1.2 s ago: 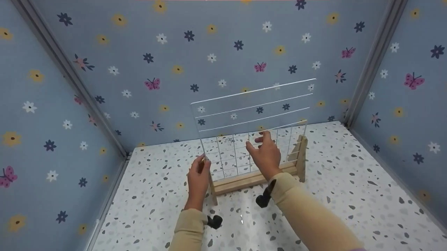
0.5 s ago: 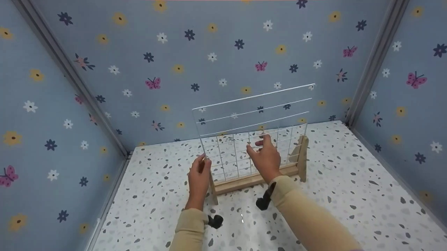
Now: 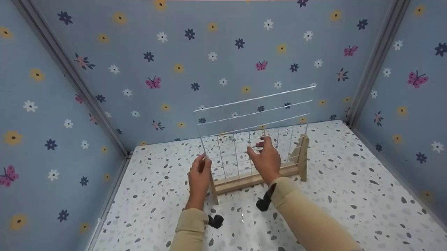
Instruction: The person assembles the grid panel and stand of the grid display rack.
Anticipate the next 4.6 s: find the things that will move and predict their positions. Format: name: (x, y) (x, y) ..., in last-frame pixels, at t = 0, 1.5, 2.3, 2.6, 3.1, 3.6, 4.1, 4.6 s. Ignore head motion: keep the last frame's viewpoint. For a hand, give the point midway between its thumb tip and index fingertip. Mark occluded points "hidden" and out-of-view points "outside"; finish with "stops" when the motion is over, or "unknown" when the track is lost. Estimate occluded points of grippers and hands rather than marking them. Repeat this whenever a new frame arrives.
right hand: (248, 139) (247, 143) (249, 143) (258, 143) (282, 138) (302, 132) (297, 135) (296, 136)

